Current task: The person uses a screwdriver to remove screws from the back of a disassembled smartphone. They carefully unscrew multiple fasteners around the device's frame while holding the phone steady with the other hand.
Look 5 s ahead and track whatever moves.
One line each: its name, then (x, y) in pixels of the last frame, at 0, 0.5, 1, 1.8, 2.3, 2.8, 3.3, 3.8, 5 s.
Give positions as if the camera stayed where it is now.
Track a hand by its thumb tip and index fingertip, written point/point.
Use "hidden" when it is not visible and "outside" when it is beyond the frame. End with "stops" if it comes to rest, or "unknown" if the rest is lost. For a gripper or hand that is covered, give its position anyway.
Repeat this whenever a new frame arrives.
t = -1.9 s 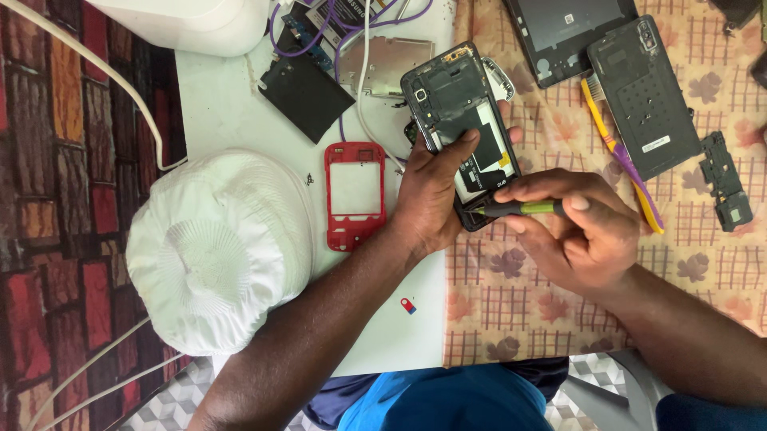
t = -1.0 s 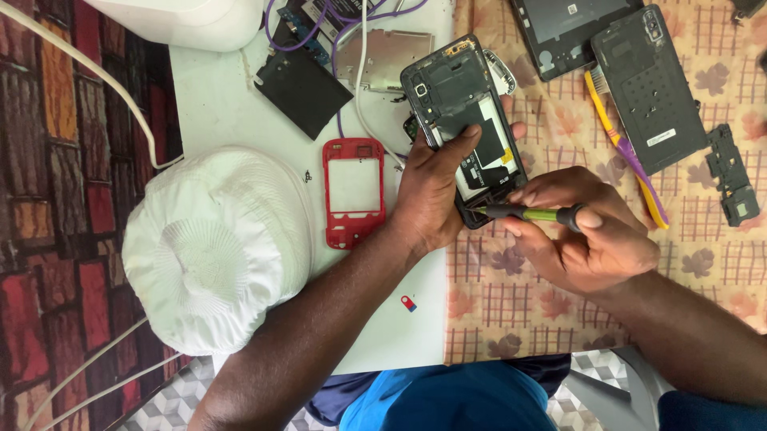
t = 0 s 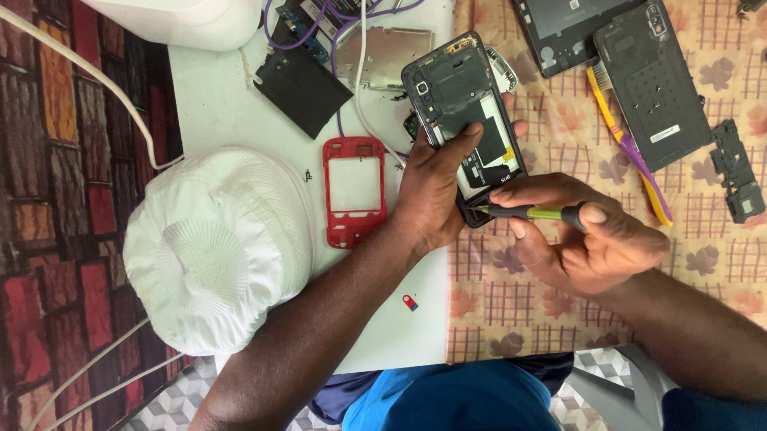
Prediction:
right hand: (515, 229)/(593, 206) (515, 230)/(578, 219) (509, 232)/(579, 225) (522, 232)/(583, 218) (507, 228)/(578, 222) (501, 241)/(582, 219) (506, 231)/(593, 189) (502, 241)/(594, 192) (500, 239)/(583, 200)

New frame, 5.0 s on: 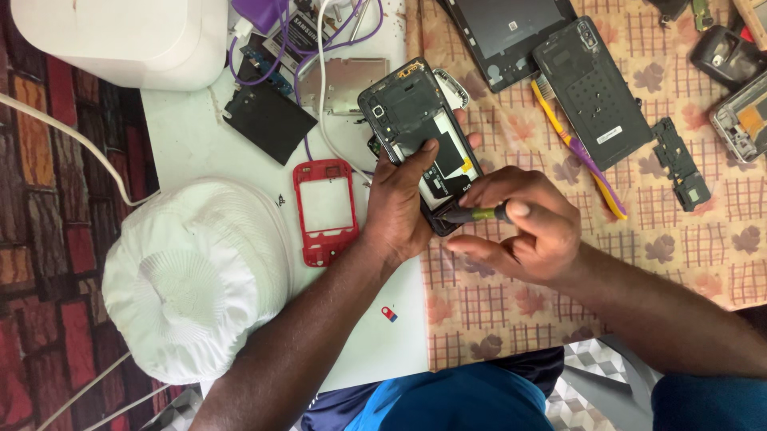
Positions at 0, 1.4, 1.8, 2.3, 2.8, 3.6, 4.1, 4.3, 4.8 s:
right hand: (458, 246)/(514, 203) (473, 229)/(526, 207) (475, 230)/(514, 205) (461, 254)/(530, 221) (462, 242)/(537, 217) (466, 232)/(540, 208) (469, 233)/(537, 211) (484, 232)/(523, 215) (478, 215)/(519, 186)

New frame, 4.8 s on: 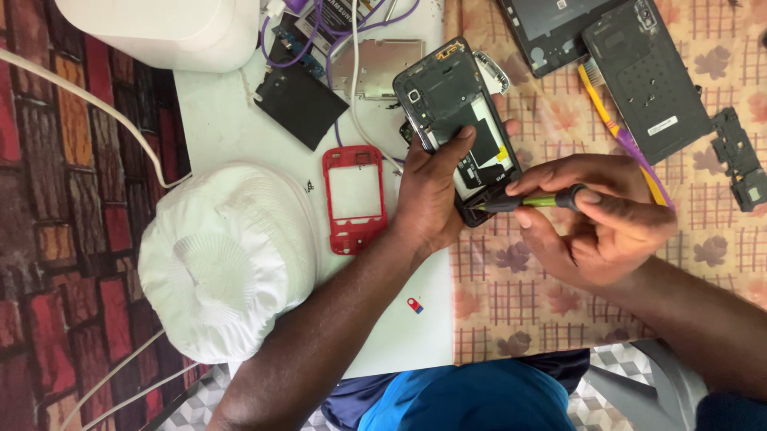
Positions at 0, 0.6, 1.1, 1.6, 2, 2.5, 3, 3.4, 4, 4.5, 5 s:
green and black screwdriver: (529, 201) (539, 206) (522, 227) (524, 218) (531, 217) (529, 223) (533, 221) (528, 223) (530, 220) (529, 229) (530, 222)
left hand: (475, 127)/(484, 94) (471, 134)/(464, 95) (468, 135)/(465, 99) (468, 133)/(464, 95) (471, 135)/(466, 94) (473, 133)/(471, 96) stops
right hand: (512, 206)/(562, 175) (537, 224)/(603, 195) (517, 239)/(566, 228) (508, 226)/(572, 220) (508, 222)/(588, 217) (509, 226)/(586, 227) (512, 225)/(593, 224) (502, 232)/(581, 231) (521, 227)/(581, 219) (516, 229)/(583, 235) (514, 221)/(589, 226)

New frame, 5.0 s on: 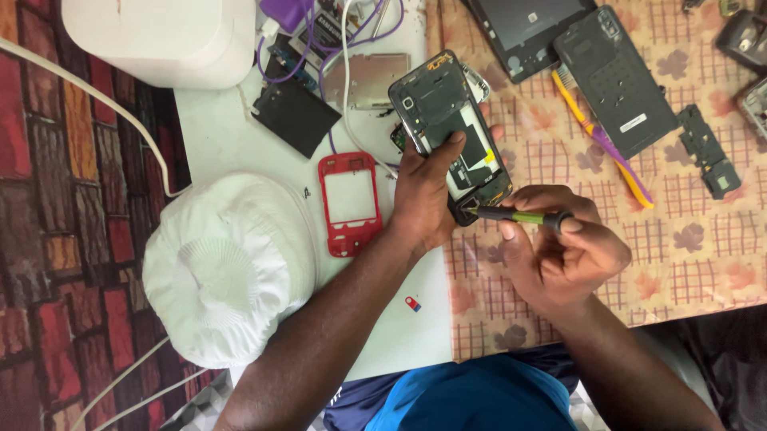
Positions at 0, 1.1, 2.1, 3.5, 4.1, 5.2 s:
right hand: (503, 217)/(570, 215) (503, 227)/(558, 227) (507, 218)/(574, 205) (502, 217)/(577, 205) (503, 228)/(560, 218) (511, 224)/(579, 215)

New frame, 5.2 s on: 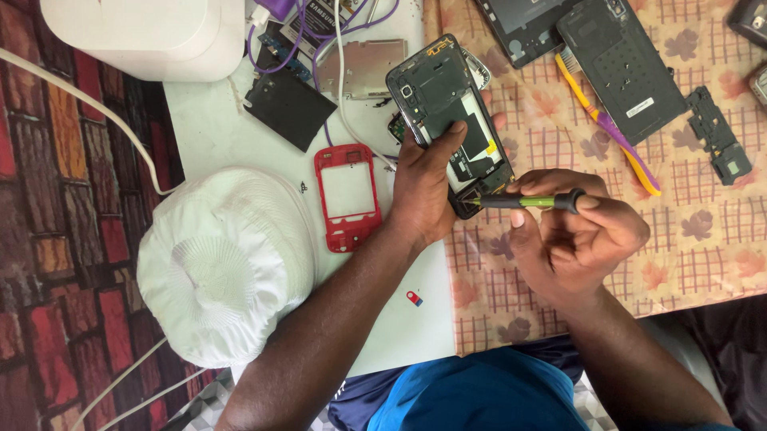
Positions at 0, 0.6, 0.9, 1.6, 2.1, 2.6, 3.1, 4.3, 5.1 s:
right hand: (514, 214)/(584, 203) (498, 221)/(570, 197) (508, 214)/(573, 203) (510, 209)/(574, 203) (514, 210)/(581, 204) (515, 201)/(585, 196) (518, 202)/(590, 191) (516, 197)/(595, 181) (499, 217)/(568, 201)

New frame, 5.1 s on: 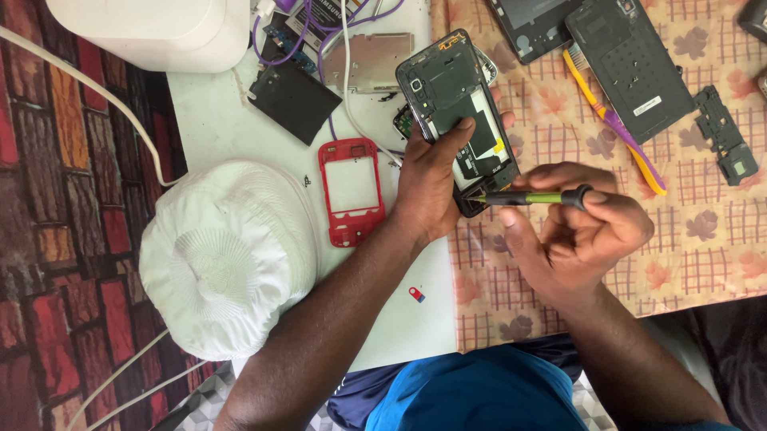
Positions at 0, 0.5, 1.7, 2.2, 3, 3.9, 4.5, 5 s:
opened black smartphone: (458, 123) (458, 123) (463, 125) (465, 127) (492, 167) (517, 225) (525, 212) (517, 202)
green and black screwdriver: (530, 198) (528, 201) (528, 198) (518, 212) (535, 228) (652, 196) (654, 143) (623, 181)
left hand: (471, 123)/(476, 91) (472, 124)/(478, 92) (479, 126)/(490, 93) (481, 128)/(493, 97) (509, 172)/(442, 104) (494, 200)/(527, 155) (544, 247)/(552, 171) (519, 233)/(543, 174)
right hand: (505, 216)/(578, 201) (502, 210)/(586, 198) (508, 215)/(582, 194) (503, 221)/(561, 213) (525, 243)/(574, 219) (641, 196)/(726, 181) (641, 152)/(721, 129) (614, 195)/(686, 169)

